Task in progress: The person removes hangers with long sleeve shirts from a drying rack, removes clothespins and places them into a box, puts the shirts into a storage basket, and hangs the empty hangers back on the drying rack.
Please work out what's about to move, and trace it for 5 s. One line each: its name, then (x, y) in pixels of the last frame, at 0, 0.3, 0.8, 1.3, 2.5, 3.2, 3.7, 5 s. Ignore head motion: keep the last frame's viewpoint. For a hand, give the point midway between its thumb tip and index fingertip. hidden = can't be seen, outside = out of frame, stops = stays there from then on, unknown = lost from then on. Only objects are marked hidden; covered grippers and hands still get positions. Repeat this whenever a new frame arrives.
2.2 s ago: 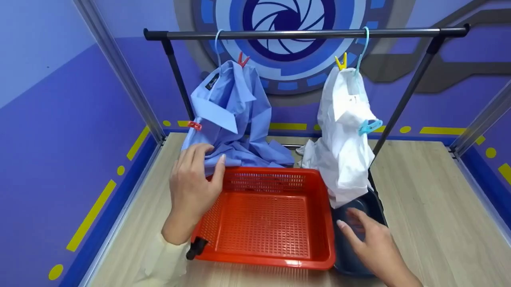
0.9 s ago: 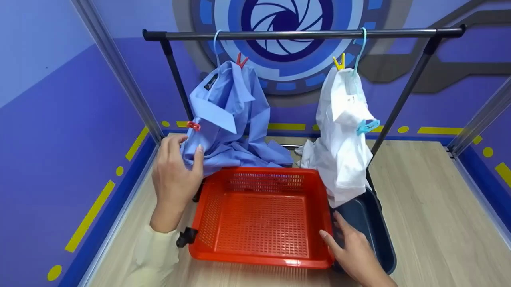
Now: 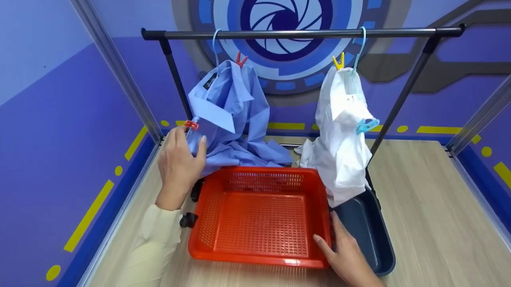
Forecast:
light blue long sleeve shirt: (232, 119) (232, 119) (232, 119) (233, 119) (231, 117) (229, 113) (229, 114) (225, 131)
light blue clothes hanger: (217, 61) (217, 61) (218, 60) (218, 61) (215, 57) (212, 53) (213, 54) (207, 87)
red clothespin: (240, 60) (240, 60) (240, 60) (242, 60) (241, 51) (238, 46) (241, 45) (239, 62)
red clothespin: (192, 125) (192, 125) (192, 125) (194, 126) (194, 126) (189, 126) (189, 131) (184, 167)
left hand: (200, 136) (198, 134) (201, 134) (205, 138) (196, 136) (197, 133) (197, 138) (190, 173)

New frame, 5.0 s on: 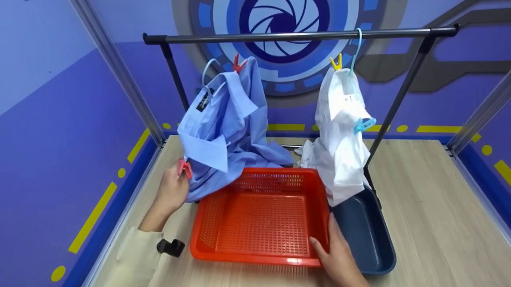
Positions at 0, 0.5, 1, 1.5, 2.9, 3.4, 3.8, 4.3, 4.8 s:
light blue long sleeve shirt: (225, 132) (227, 136) (230, 143) (231, 147) (235, 160) (235, 163) (236, 164) (237, 167) (238, 170)
light blue clothes hanger: (207, 89) (213, 100) (218, 112) (226, 123) (246, 160) (250, 168) (253, 172) (254, 179) (257, 186)
red clothespin: (238, 65) (240, 73) (246, 83) (250, 90) (275, 121) (280, 130) (283, 134) (284, 138) (288, 145)
red clothespin: (185, 168) (186, 178) (188, 188) (190, 195) (198, 214) (199, 217) (199, 220) (200, 222) (201, 226)
left hand: (191, 173) (192, 181) (196, 188) (199, 191) (206, 204) (206, 206) (206, 208) (207, 210) (207, 214)
right hand: (322, 226) (322, 226) (322, 226) (322, 226) (318, 218) (315, 219) (314, 214) (310, 204) (307, 194)

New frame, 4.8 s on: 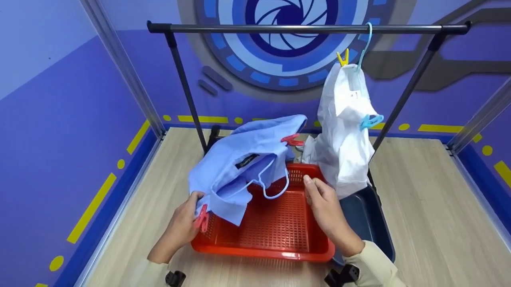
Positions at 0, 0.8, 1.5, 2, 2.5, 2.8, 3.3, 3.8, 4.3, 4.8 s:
light blue clothes hanger: (259, 180) (262, 187) (265, 193) (265, 192) (263, 188) (263, 186) (264, 185) (262, 182) (264, 175) (265, 166)
red clothespin: (291, 140) (295, 148) (296, 153) (295, 152) (295, 152) (296, 153) (300, 156) (296, 164) (298, 168) (301, 174)
right hand: (310, 190) (308, 166) (309, 159) (306, 160) (308, 163) (309, 164) (310, 168) (307, 176) (306, 183) (307, 188)

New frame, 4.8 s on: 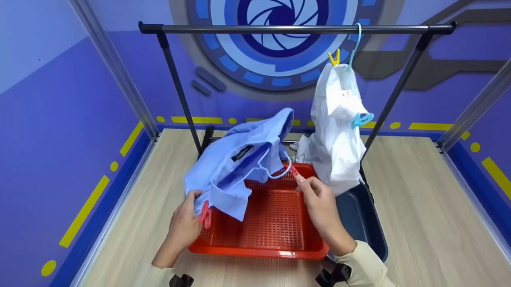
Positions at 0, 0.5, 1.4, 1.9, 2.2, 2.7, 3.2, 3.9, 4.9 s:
light blue clothes hanger: (259, 166) (263, 159) (266, 151) (266, 151) (266, 150) (266, 147) (267, 146) (268, 145) (273, 145)
red clothespin: (295, 173) (297, 177) (305, 191) (314, 199) (321, 204) (330, 208) (334, 213) (330, 214) hidden
red clothespin: (205, 214) (209, 211) (212, 207) (213, 207) (213, 207) (215, 206) (216, 206) (219, 207) (226, 207)
left hand: (209, 203) (211, 199) (215, 197) (216, 196) (216, 196) (218, 196) (219, 196) (221, 196) (226, 196)
right hand: (301, 187) (304, 192) (314, 203) (324, 211) (333, 216) (339, 219) (340, 226) (337, 222) (333, 225)

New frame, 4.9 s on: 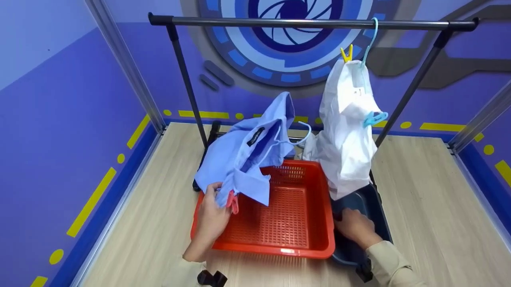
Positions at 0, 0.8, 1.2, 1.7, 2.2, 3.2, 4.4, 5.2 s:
red clothespin: (232, 203) (237, 202) (242, 203) (245, 204) (247, 204) (248, 202) (250, 203) (252, 206)
left hand: (233, 192) (236, 191) (238, 194) (240, 197) stops
right hand: (339, 224) (344, 221) (340, 220) (311, 221) (288, 222) (261, 219) (259, 219) (261, 222)

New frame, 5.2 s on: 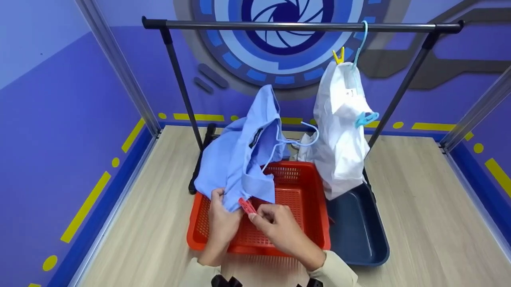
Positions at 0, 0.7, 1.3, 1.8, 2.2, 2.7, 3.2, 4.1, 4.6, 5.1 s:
red clothespin: (248, 207) (258, 210) (287, 206) (313, 208) (322, 209) (331, 210) (340, 208) (338, 209) (337, 209) hidden
right hand: (257, 223) (269, 226) (295, 222) (320, 224) (328, 224) (337, 224) (345, 222) (341, 217) stops

